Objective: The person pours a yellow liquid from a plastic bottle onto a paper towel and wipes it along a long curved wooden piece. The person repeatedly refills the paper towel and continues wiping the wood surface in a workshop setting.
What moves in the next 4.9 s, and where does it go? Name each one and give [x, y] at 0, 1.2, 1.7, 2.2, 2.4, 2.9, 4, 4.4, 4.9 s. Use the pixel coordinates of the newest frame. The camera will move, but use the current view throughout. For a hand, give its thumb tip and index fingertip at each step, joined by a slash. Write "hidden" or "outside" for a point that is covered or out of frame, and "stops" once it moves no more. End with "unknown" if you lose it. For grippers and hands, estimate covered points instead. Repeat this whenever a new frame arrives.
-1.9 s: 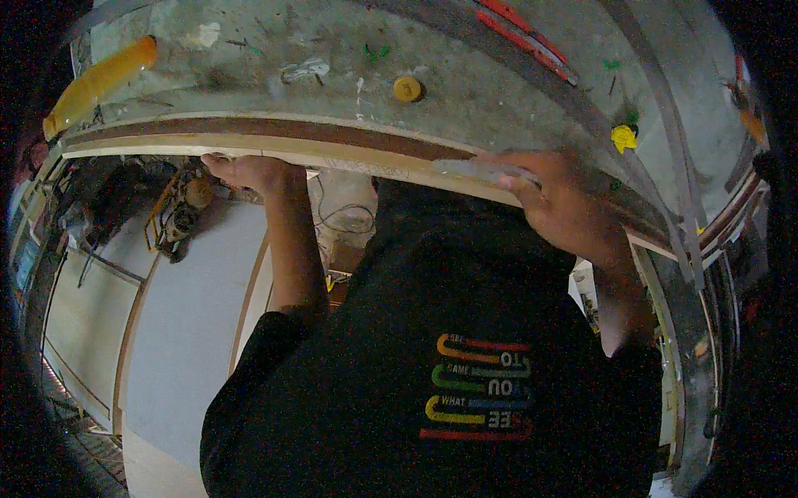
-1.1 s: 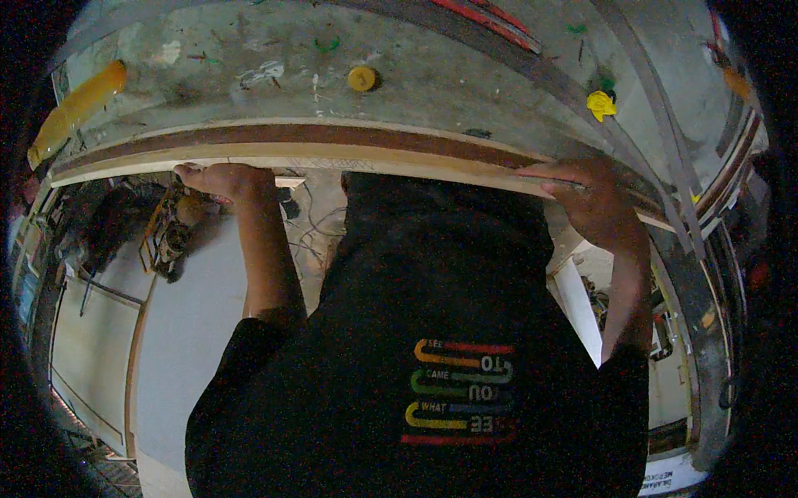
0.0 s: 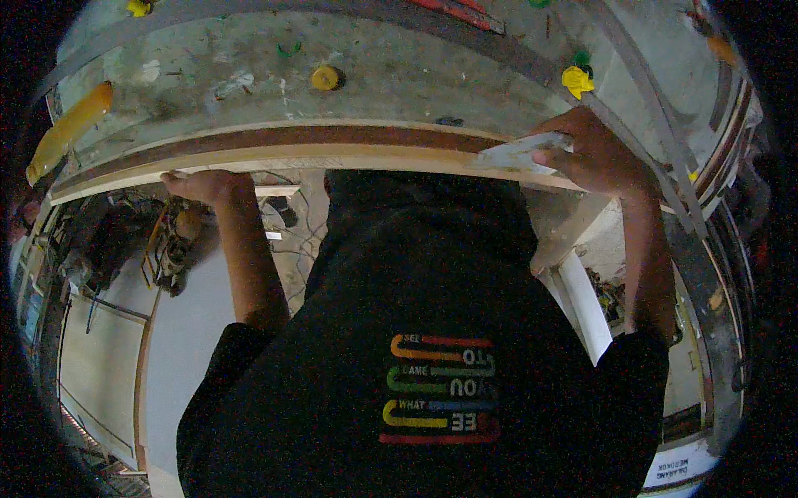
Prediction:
white glue-stained spreader card: [524, 152] [457, 116] [423, 138] [633, 157] [659, 185] [424, 138] [329, 92] [535, 113] [573, 122]
left hand: [160, 173]/[176, 144] [169, 171]/[179, 130] [169, 174]/[176, 135] [170, 174]/[184, 134] [164, 178]/[182, 141] [164, 183]/[177, 149] [153, 178]/[158, 148] stops
right hand: [538, 161]/[533, 139] [465, 126]/[460, 93] [439, 130]/[433, 76] [644, 158]/[661, 119] [673, 185]/[684, 158] [456, 145]/[438, 130] [340, 97]/[323, 57] [553, 117]/[535, 89] [588, 129]/[579, 106]

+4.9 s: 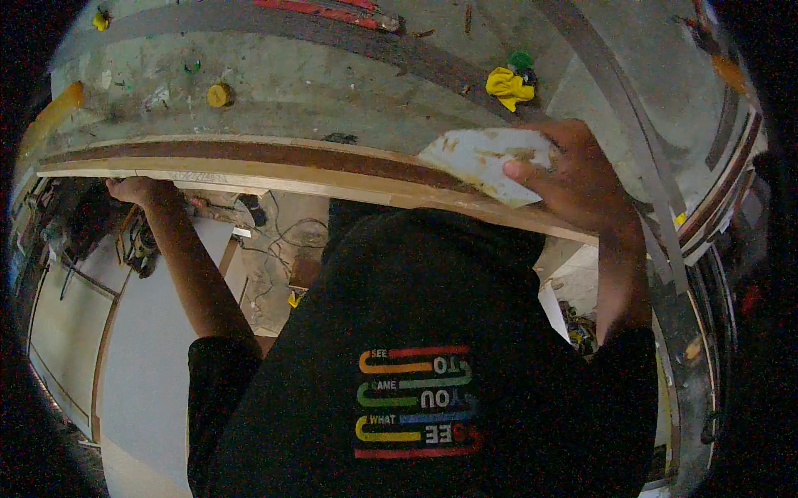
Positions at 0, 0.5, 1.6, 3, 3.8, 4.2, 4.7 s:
white glue-stained spreader card: [493, 162] [498, 199] [500, 204] [301, 146] [219, 153] [149, 162] [116, 155]
left hand: [109, 173]/[119, 145] [109, 169]/[118, 143] [106, 179]/[116, 162] [107, 184]/[116, 156] [122, 188]/[132, 157] [140, 184]/[141, 163] [152, 205]/[159, 172]
right hand: [508, 171]/[507, 142] [492, 216]/[475, 195] [498, 208]/[482, 191] [315, 148]/[311, 106] [230, 156]/[228, 121] [150, 165]/[150, 136] [118, 155]/[116, 128]

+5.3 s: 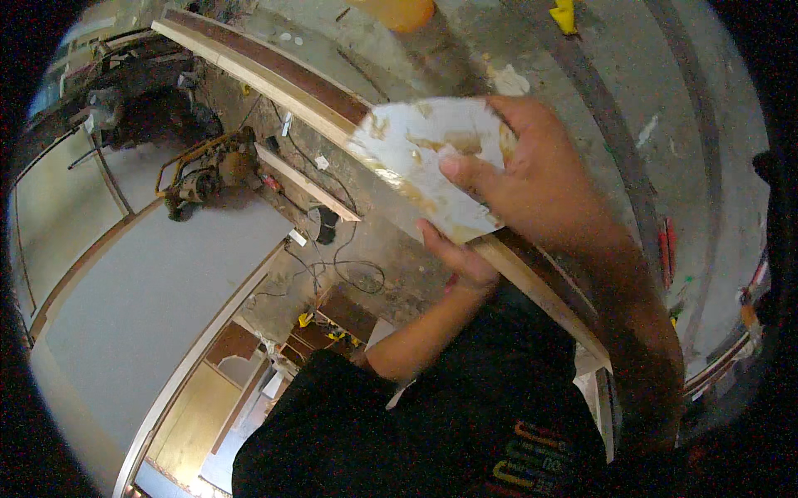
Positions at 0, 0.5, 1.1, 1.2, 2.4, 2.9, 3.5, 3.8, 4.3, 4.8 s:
white glue-stained spreader card: [430, 162] [629, 269] [648, 345] [635, 347] [618, 383] [622, 369] [628, 383] [623, 362] [607, 349] [582, 305]
left hand: [420, 230]/[446, 189] [429, 195]/[427, 170] [504, 238]/[523, 208] [531, 260]/[540, 231] [559, 320]/[564, 286] [556, 319]/[561, 295] [560, 332]/[563, 302] [551, 330]/[560, 302] [468, 282]/[491, 244] [318, 167]/[320, 121]
right hand: [442, 162]/[449, 125] [645, 276]/[652, 234] [647, 355]/[655, 343] [639, 355]/[649, 342] [625, 384]/[630, 378] [640, 374]/[644, 363] [638, 375]/[639, 361] [624, 375]/[625, 358] [609, 360]/[616, 344] [585, 322]/[593, 302]

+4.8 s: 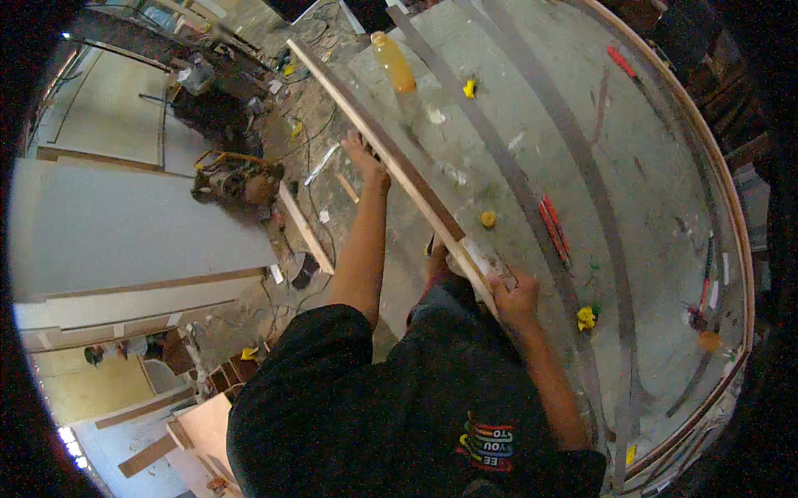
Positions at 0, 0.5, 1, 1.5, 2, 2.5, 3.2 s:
white glue-stained spreader card: [487, 264] [447, 162] [372, 97] [367, 115] [510, 262] [656, 325] [608, 338]
plastic bottle of yellow liquid: [393, 62] [393, 62] [393, 62] [393, 62] [393, 62] [393, 62] [443, 84]
left hand: [345, 140]/[354, 128] [398, 132]/[390, 128] [362, 125]/[378, 116] [331, 110]/[334, 105] [313, 115]/[332, 98] [331, 76]/[308, 71] [443, 96]/[458, 69]
right hand: [491, 277]/[499, 269] [450, 169]/[464, 164] [368, 102]/[376, 97] [371, 118]/[379, 110] [528, 280]/[511, 263] [653, 341]/[665, 329] [608, 348]/[616, 344]

